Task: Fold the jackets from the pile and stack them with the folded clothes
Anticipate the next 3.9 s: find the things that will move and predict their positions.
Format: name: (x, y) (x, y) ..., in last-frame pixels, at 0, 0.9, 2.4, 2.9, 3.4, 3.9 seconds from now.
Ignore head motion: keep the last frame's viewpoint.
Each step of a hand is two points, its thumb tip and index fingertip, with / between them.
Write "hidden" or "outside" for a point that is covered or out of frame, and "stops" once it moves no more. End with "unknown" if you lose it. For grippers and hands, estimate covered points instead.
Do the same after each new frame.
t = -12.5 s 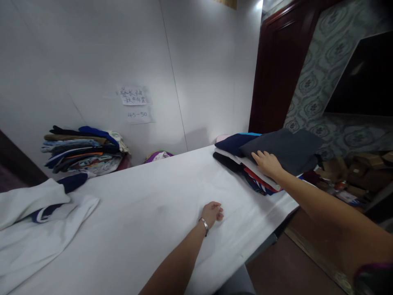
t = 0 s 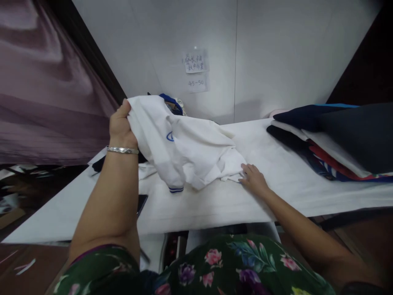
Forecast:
white varsity jacket with denim panel: (187, 149) (222, 171) (221, 159) (221, 152) (220, 146) (222, 156)
right hand: (242, 178)/(242, 168) (280, 168)/(274, 160) (288, 132)/(285, 128) unknown

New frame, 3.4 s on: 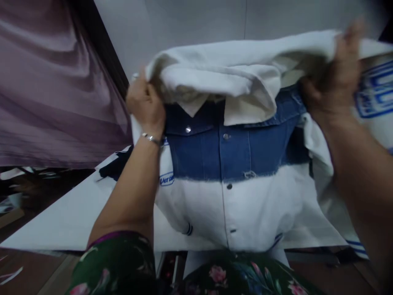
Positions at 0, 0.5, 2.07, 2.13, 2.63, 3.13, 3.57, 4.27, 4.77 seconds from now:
white varsity jacket with denim panel: (228, 160) (228, 168) (229, 169) (227, 168) (224, 178) (224, 182) (223, 181) stops
left hand: (153, 85)/(147, 67) (214, 175)/(214, 171) (193, 180)/(197, 182) (187, 183)/(190, 186) unknown

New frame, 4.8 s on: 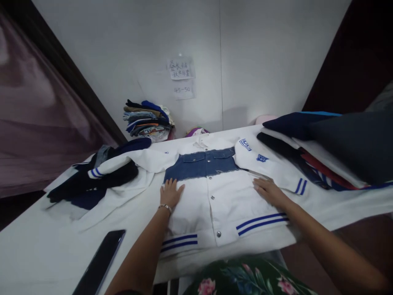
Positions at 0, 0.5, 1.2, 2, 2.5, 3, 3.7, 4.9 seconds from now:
left hand: (182, 185)/(175, 179) (182, 185)/(175, 179) (183, 185)/(176, 179) (182, 185)/(175, 180) (181, 185)/(176, 180) (183, 185)/(177, 180) (176, 196)/(173, 192) unknown
right hand: (254, 187)/(250, 184) (288, 180)/(285, 176) (281, 171)/(278, 170) (245, 152)/(247, 153) (254, 145)/(253, 145) unknown

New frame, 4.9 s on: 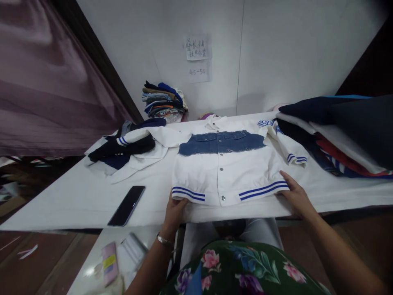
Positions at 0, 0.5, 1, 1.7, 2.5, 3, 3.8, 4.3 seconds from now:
right hand: (278, 190)/(279, 172) (299, 191)/(290, 177) (297, 201)/(289, 189) (255, 186)/(254, 176) (257, 188)/(256, 177) (238, 162)/(239, 154) (257, 154)/(261, 150) (257, 156)/(260, 151)

